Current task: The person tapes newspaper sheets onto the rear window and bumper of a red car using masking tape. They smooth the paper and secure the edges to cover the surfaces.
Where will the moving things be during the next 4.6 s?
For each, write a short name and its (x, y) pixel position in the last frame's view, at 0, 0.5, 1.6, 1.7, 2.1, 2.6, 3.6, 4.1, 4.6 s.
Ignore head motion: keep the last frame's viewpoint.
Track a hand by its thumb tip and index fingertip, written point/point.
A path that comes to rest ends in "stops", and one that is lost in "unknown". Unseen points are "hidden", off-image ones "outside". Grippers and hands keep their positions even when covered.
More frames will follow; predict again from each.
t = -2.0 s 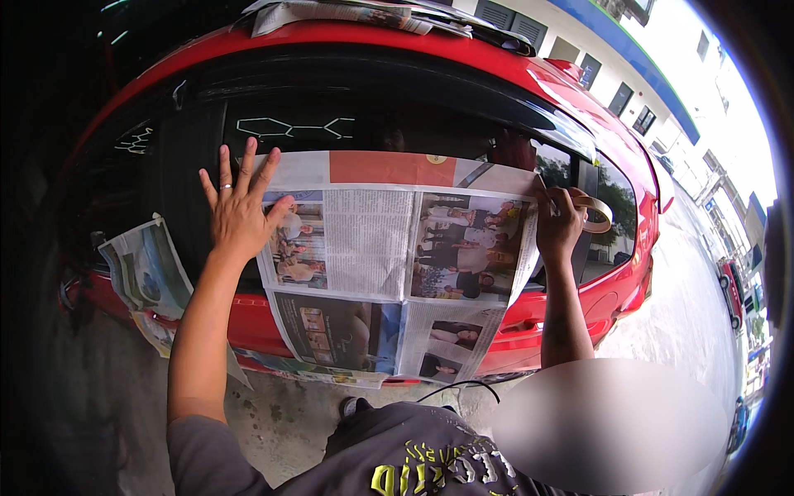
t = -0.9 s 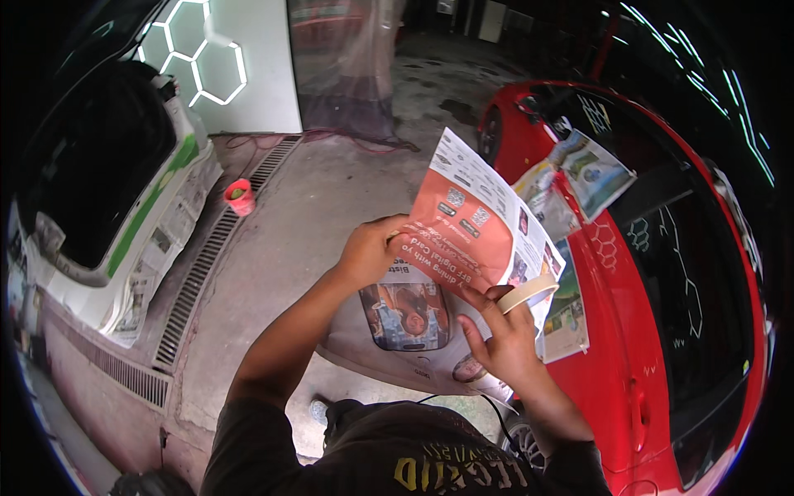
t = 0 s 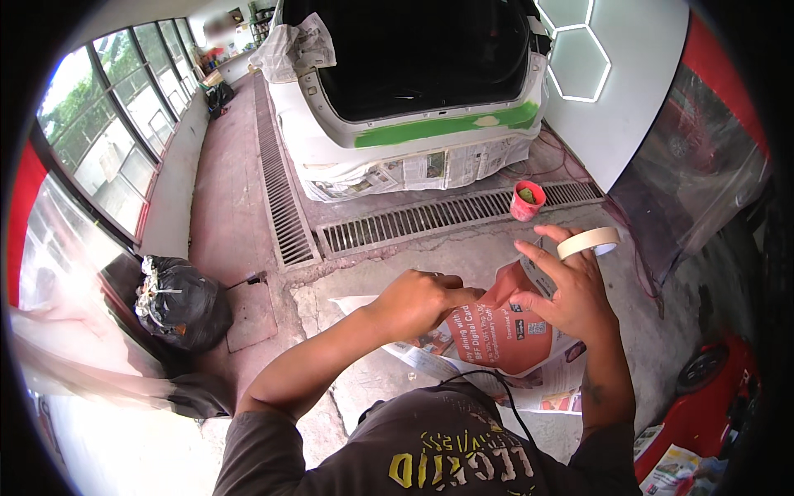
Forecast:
newspaper sheet with orange advertisement: (496, 337) (473, 264) (377, 206) (367, 197) (332, 173) (319, 150) (343, 149) (331, 165) (333, 167)
roll of masking tape: (589, 243) (511, 200) (406, 202) (428, 174) (411, 137) (403, 150) (370, 139) (355, 152) (354, 155)
left hand: (443, 317)/(477, 297) (450, 251)/(463, 243) (364, 191)/(369, 190) (345, 178)/(353, 178) (322, 148)/(332, 149) (293, 117)/(292, 117) (334, 138)/(331, 138) (320, 148)/(314, 152) (321, 153)/(315, 157)
right hand: (521, 295)/(523, 249) (512, 264)/(507, 247) (372, 222)/(376, 204) (394, 193)/(394, 175) (385, 162)/(387, 158) (380, 159)/(382, 159) (355, 153)/(351, 143) (343, 163)/(329, 152) (339, 162)/(331, 158)

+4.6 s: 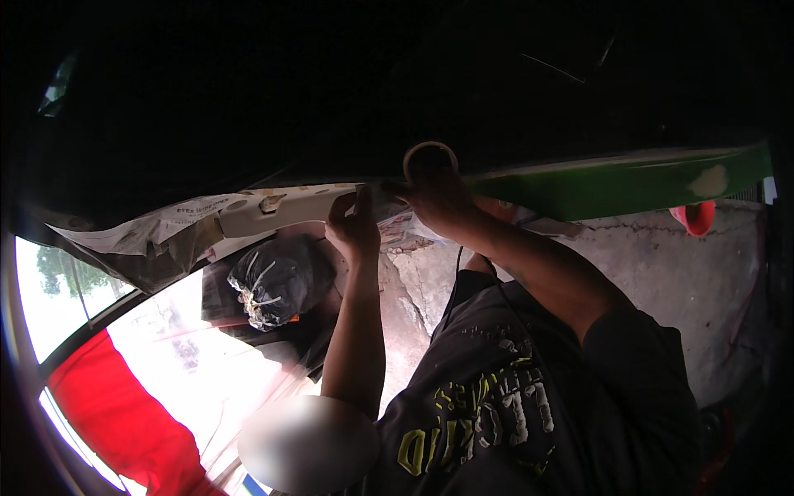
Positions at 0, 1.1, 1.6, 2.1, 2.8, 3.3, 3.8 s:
newspaper sheet with orange advertisement: (397, 221) (396, 221) (406, 224) (412, 220) (434, 222) (441, 220) (445, 217)
roll of masking tape: (431, 162) (420, 164) (454, 166) (453, 159) (452, 155) (518, 177) (518, 179)
left hand: (365, 190)/(356, 195) (356, 192)/(354, 196) (367, 188)/(361, 191) (369, 185)/(358, 189) (411, 205)/(405, 178) (416, 205)/(402, 178) (418, 204)/(403, 179)
right hand: (404, 196)/(387, 186) (404, 198)/(382, 187) (432, 200)/(413, 186) (435, 192)/(416, 186) (437, 192)/(426, 187) (490, 215)/(484, 198) (484, 207)/(486, 197)

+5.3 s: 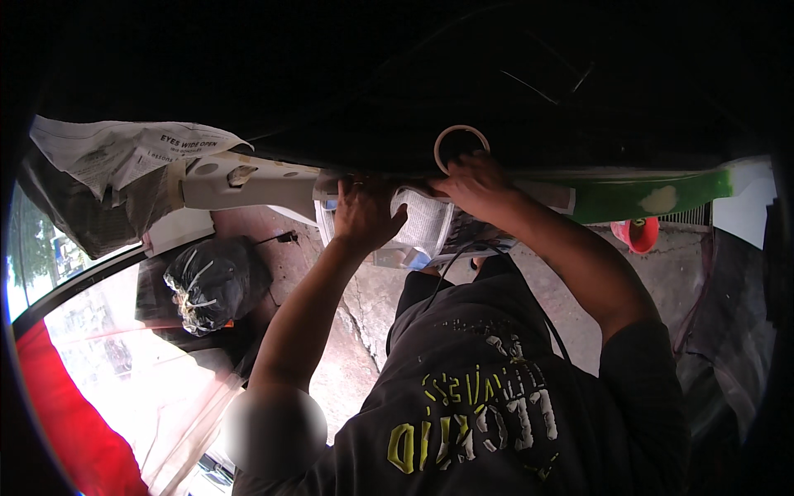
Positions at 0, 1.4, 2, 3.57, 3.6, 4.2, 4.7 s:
newspaper sheet with orange advertisement: (424, 223) (419, 218) (425, 216) (460, 217) (461, 215) (459, 220) (403, 216)
roll of masking tape: (462, 149) (548, 181) (524, 155) (567, 180) (564, 178) (577, 165) (577, 160)
left hand: (402, 208)/(398, 179) (401, 205)/(400, 181) (412, 205)/(418, 179) (453, 211)/(457, 179) (450, 209)/(455, 178) (457, 210)/(456, 175) (485, 208)/(478, 173)
right hand: (451, 189)/(438, 183) (507, 209)/(515, 190) (514, 188)/(485, 178) (527, 200)/(532, 184) (524, 198)/(529, 184) (539, 171)/(544, 166) (539, 168)/(545, 167)

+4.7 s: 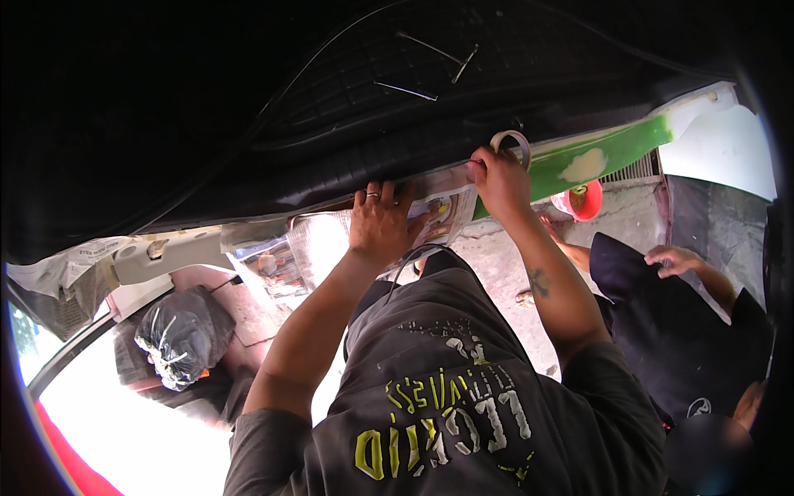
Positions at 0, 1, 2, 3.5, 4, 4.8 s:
newspaper sheet with orange advertisement: (341, 242) (355, 232) (357, 237) (365, 72) (324, 64) (308, 62)
roll of masking tape: (510, 149) (519, 148) hidden (523, 166) outside hidden
left hand: (423, 217)/(410, 183) (450, 208)/(443, 176) (266, 289)/(234, 281) (166, 138)/(169, 107) (166, 169)/(177, 151) (439, 175)/(437, 161)
right hand: (472, 165)/(478, 163) (481, 159)/(484, 156) (466, 260)/(476, 237) (602, 137)/(524, 108) outside unknown

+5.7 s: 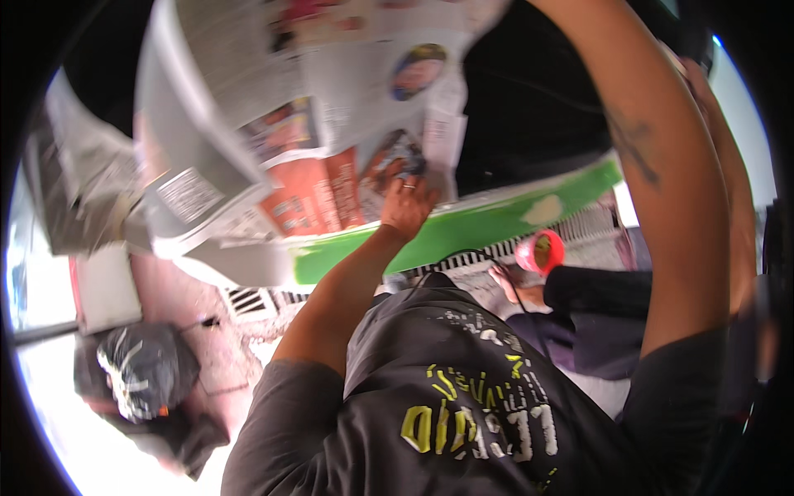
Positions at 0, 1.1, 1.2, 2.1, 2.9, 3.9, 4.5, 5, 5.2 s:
newspaper sheet with orange advertisement: (310, 118) (482, 278) (485, 274) (486, 293) (448, 256) (413, 238) (396, 234) (372, 234) (374, 239)
roll of masking tape: hidden (670, 330) (672, 324) (676, 327) (587, 380) (514, 348) (499, 329) (488, 312) (489, 315)
left hand: (425, 204)/(427, 196) (354, 217)/(346, 207) (354, 211)/(343, 202) (349, 219)/(333, 189) (349, 177)/(346, 170) (384, 203)/(344, 161) unknown
right hand: outside (633, 322)/(637, 316) (637, 318)/(639, 311) (654, 317)/(651, 313) (615, 204)/(621, 195) (489, 353)/(496, 345) (464, 341)/(474, 325) (452, 326)/(460, 317) (451, 328)/(459, 316)

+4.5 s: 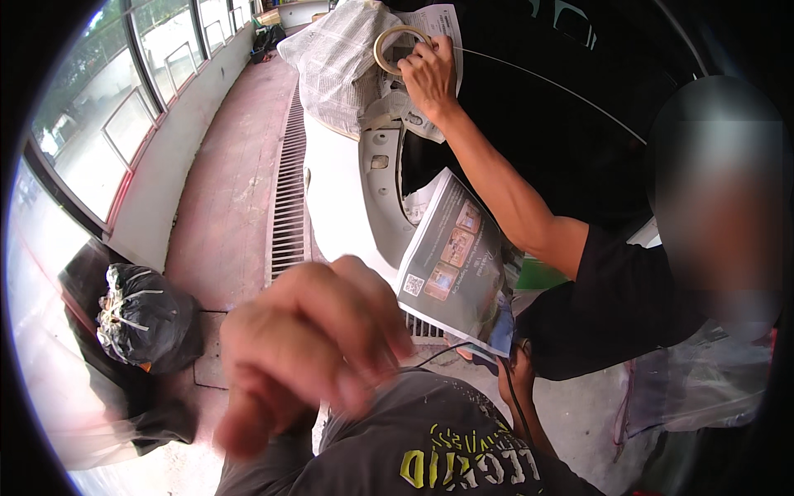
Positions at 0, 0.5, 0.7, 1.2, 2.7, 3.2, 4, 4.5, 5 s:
newspaper sheet with orange advertisement: (462, 260) (446, 254) (448, 257) (442, 265) (444, 251) (436, 253) (433, 244) (435, 247) (445, 257)
roll of masking tape: (526, 347) (518, 333) (520, 334) (516, 332) (508, 327) (499, 326) (495, 324) (498, 326) (518, 326)
right hand: (498, 356)/(505, 346) (490, 341)/(496, 337) (490, 342)/(496, 334) (481, 342)/(490, 333) (473, 336)/(486, 329) (462, 337)/(474, 330) (460, 331)/(471, 325) (463, 333)/(475, 327) (485, 334)/(496, 318)

